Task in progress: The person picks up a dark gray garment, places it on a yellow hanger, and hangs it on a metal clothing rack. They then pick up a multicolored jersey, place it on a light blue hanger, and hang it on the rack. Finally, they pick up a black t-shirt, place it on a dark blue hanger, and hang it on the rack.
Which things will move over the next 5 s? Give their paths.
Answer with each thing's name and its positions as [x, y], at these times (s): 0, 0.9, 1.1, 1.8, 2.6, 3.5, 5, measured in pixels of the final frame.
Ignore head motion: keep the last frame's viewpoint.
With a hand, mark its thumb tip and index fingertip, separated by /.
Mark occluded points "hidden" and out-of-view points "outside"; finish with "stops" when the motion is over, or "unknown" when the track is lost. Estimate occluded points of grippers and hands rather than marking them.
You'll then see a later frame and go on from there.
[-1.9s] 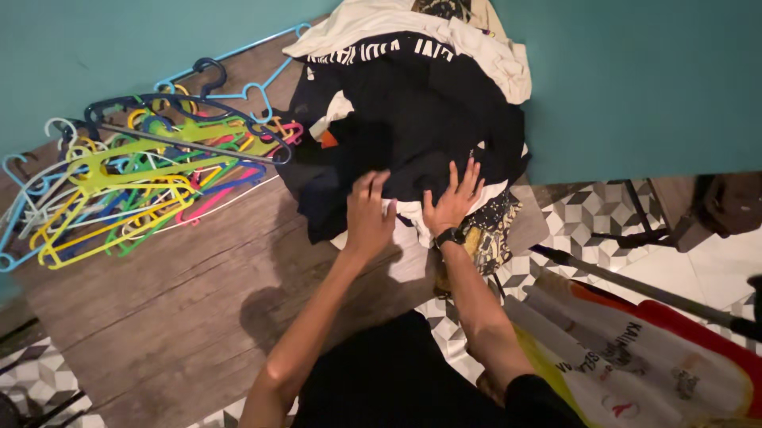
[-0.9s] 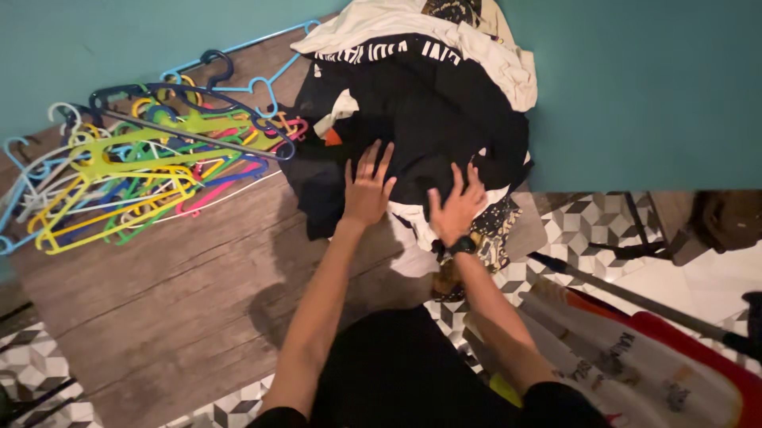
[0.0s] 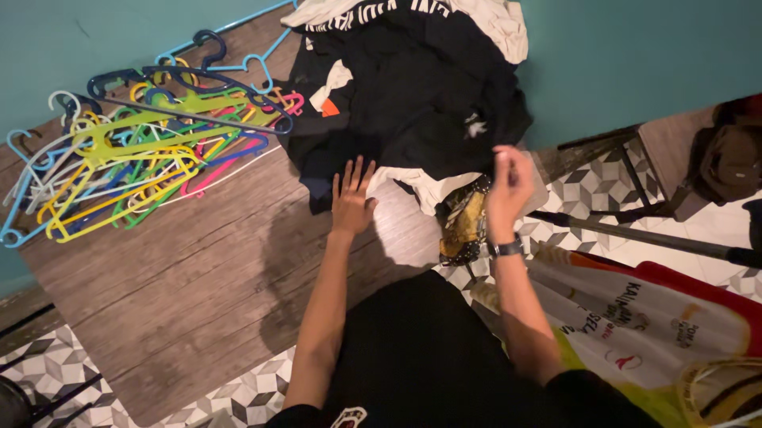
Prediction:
black t-shirt with white leaf logo: [435, 128] [348, 199] [327, 174] [359, 146] [308, 176] [284, 210] [289, 200]
cream garment with small colorful print: [423, 187] [423, 187] [423, 187] [406, 195] [394, 175] [399, 197] [317, 194]
left hand: [377, 200]/[372, 165] [312, 192]/[301, 170] [259, 166]/[241, 141] [368, 173]/[366, 137] [260, 154]/[280, 152] [287, 243]/[248, 227] [270, 141]/[276, 134]
right hand: [503, 155]/[497, 150] [380, 242]/[393, 207] [389, 228]/[405, 196] [397, 192]/[406, 183] [397, 199]/[405, 180] [359, 194]/[381, 174] [299, 188]/[307, 143]

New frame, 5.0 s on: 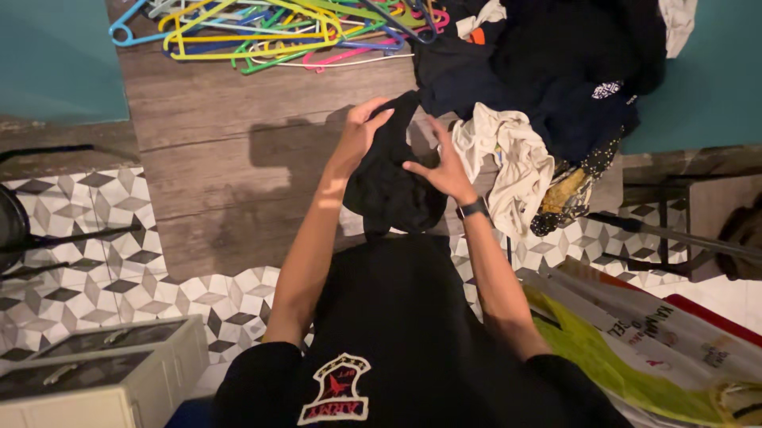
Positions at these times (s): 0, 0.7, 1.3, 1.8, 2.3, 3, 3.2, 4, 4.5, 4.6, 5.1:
black t-shirt with white leaf logo: [391, 176] [406, 159] [409, 170] [420, 163] [411, 161] [412, 170] [411, 167] [385, 148] [351, 142] stops
left hand: [388, 114]/[393, 109] [388, 150]/[360, 129] [368, 162]/[375, 146] [387, 149]/[384, 130] [372, 134]/[369, 124] [399, 215]/[416, 187] [385, 211]/[404, 193] [387, 182]/[371, 145] [337, 157]/[317, 127] [346, 164]/[325, 136] [341, 162]/[317, 132]
right hand: [406, 165]/[426, 122] [433, 158]/[444, 150] [417, 169]/[438, 155] [486, 194]/[478, 180] [417, 193]/[426, 179] [400, 127]/[390, 120] [395, 152]/[385, 138] [427, 149]/[438, 116] [416, 130]/[422, 108] [411, 135]/[422, 102] [427, 122]/[441, 109]

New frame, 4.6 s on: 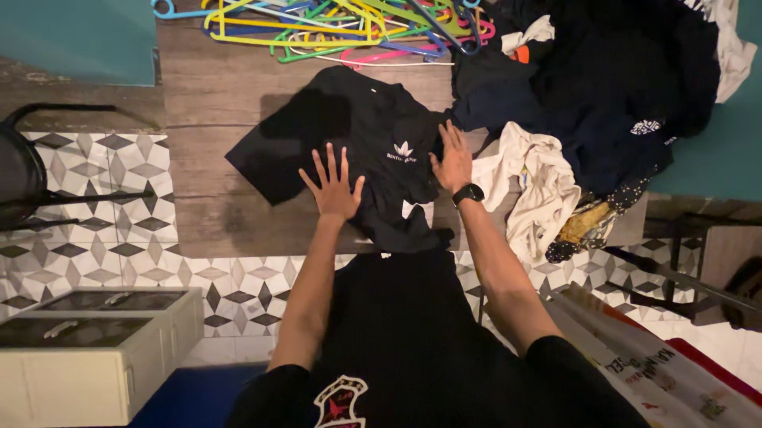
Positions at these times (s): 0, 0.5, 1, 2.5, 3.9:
black t-shirt with white leaf logo: [369, 155] [364, 153] [367, 150] [396, 143] [403, 168]
left hand: [362, 178]/[342, 149] [357, 175]/[335, 144] [356, 180]/[334, 148] [394, 241]/[403, 200] [379, 245]/[372, 247]
right hand: [430, 153]/[444, 120] [448, 140]/[463, 127] [473, 129]/[491, 89] [450, 276]/[451, 271] [428, 238]/[449, 223]

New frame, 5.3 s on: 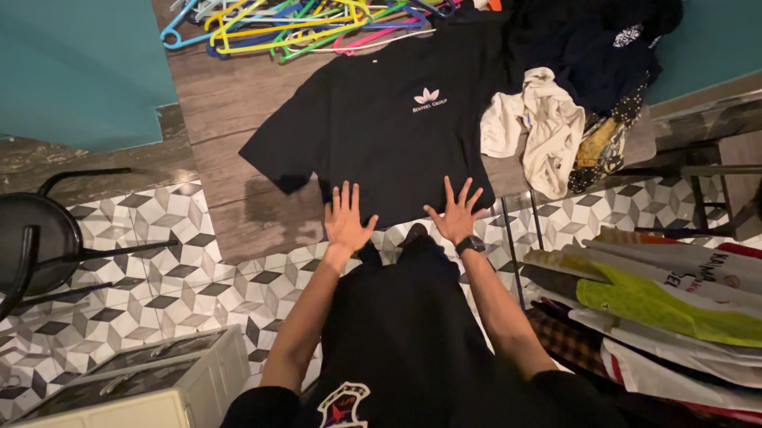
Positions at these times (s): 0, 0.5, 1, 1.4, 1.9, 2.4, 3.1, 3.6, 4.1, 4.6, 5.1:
black t-shirt with white leaf logo: [387, 137] [370, 159] [362, 172] [365, 176] [365, 166] [367, 161] [366, 155] [354, 158] [346, 179] [362, 182] [362, 182]
left hand: [375, 216]/[353, 183] [322, 194]/[299, 176] [337, 190]/[283, 167] [340, 193]/[289, 163] [339, 185]/[288, 151] [338, 180]/[287, 145] [335, 173]/[284, 137] [329, 176]/[291, 142] [298, 202]/[270, 174] [285, 181]/[261, 167] [330, 18]/outside
right hand: [423, 209]/[447, 176] [439, 179]/[462, 159] [455, 102]/[484, 89] [484, 101]/[493, 110] [471, 101]/[500, 84] [489, 95]/[498, 89] [461, 126]/[491, 94] [378, 203]/[408, 142] [384, 216]/[412, 151] [392, 187]/[409, 159] [399, 184]/[416, 158]

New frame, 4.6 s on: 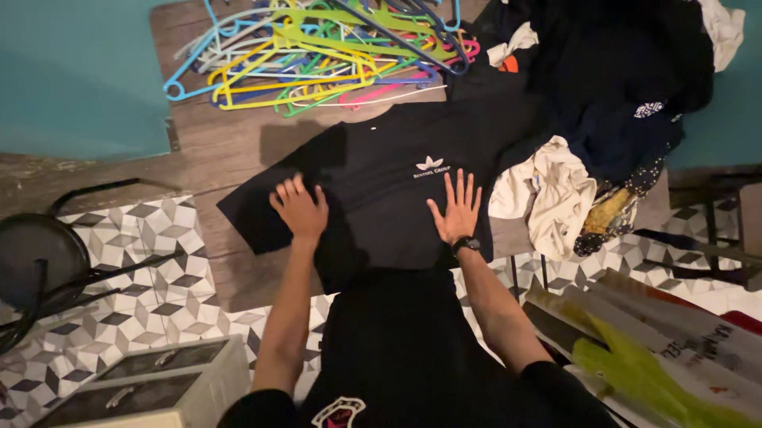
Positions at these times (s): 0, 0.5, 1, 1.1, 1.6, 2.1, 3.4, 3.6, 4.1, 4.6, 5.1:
dark blue plastic hanger: [399, 29] [399, 29] outside outside [398, 58] [441, 206] [458, 235] [473, 211] [515, 211] [507, 225] [499, 196]
left hand: [321, 187]/[299, 172] [376, 29]/outside [376, 19]/[380, 12] [373, 27]/[383, 19] [368, 106]/[383, 96] [411, 233]/[426, 221] [428, 249]/[438, 236] [417, 235]/[430, 223] [411, 183]/[406, 153] [418, 172]/[409, 152] [416, 182]/[420, 152]
right hand: [429, 200]/[449, 172] [436, 197]/[456, 171] [438, 197]/[455, 171] [438, 199]/[455, 171] [455, 205]/[466, 184] [498, 161]/[510, 148] [486, 225]/[490, 220] [509, 218]/[513, 210] [549, 231]/[556, 222] [539, 237]/[547, 230] [534, 213]/[539, 203]

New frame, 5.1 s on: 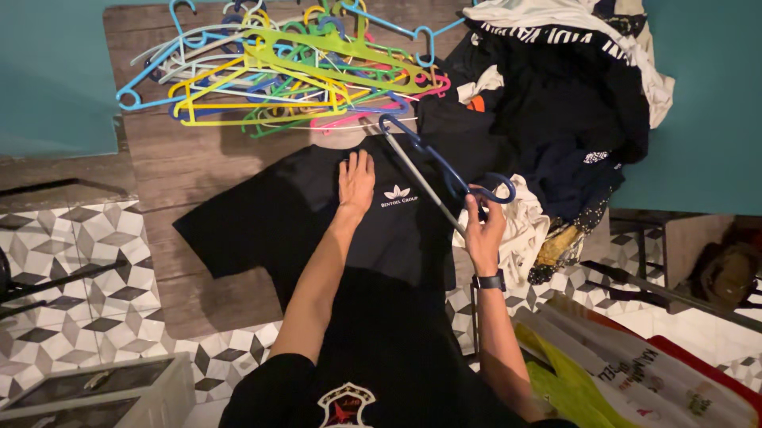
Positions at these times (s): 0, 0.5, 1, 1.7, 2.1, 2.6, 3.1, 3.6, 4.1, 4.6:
dark blue plastic hanger: [441, 176] [444, 175] [421, 119] [349, 99] [333, 111] [321, 168] [352, 166] [367, 163] [392, 159] [394, 164]
left hand: [365, 184]/[367, 156] [370, 160]/[368, 151] [404, 178]/[388, 159] [397, 187]/[384, 164] [398, 198]/[390, 172] [384, 201]/[377, 191] [363, 192]/[356, 195] [311, 189]/[307, 177] [302, 161]/[309, 157] [305, 159]/[295, 147]
right hand: [470, 196]/[473, 188] [474, 196]/[476, 189] [459, 144]/[460, 136] [394, 113]/[391, 102] [371, 123]/[366, 113] [334, 163]/[331, 154] [364, 161]/[362, 153] [383, 164]/[380, 154] [414, 165]/[414, 159] [411, 172]/[409, 164]

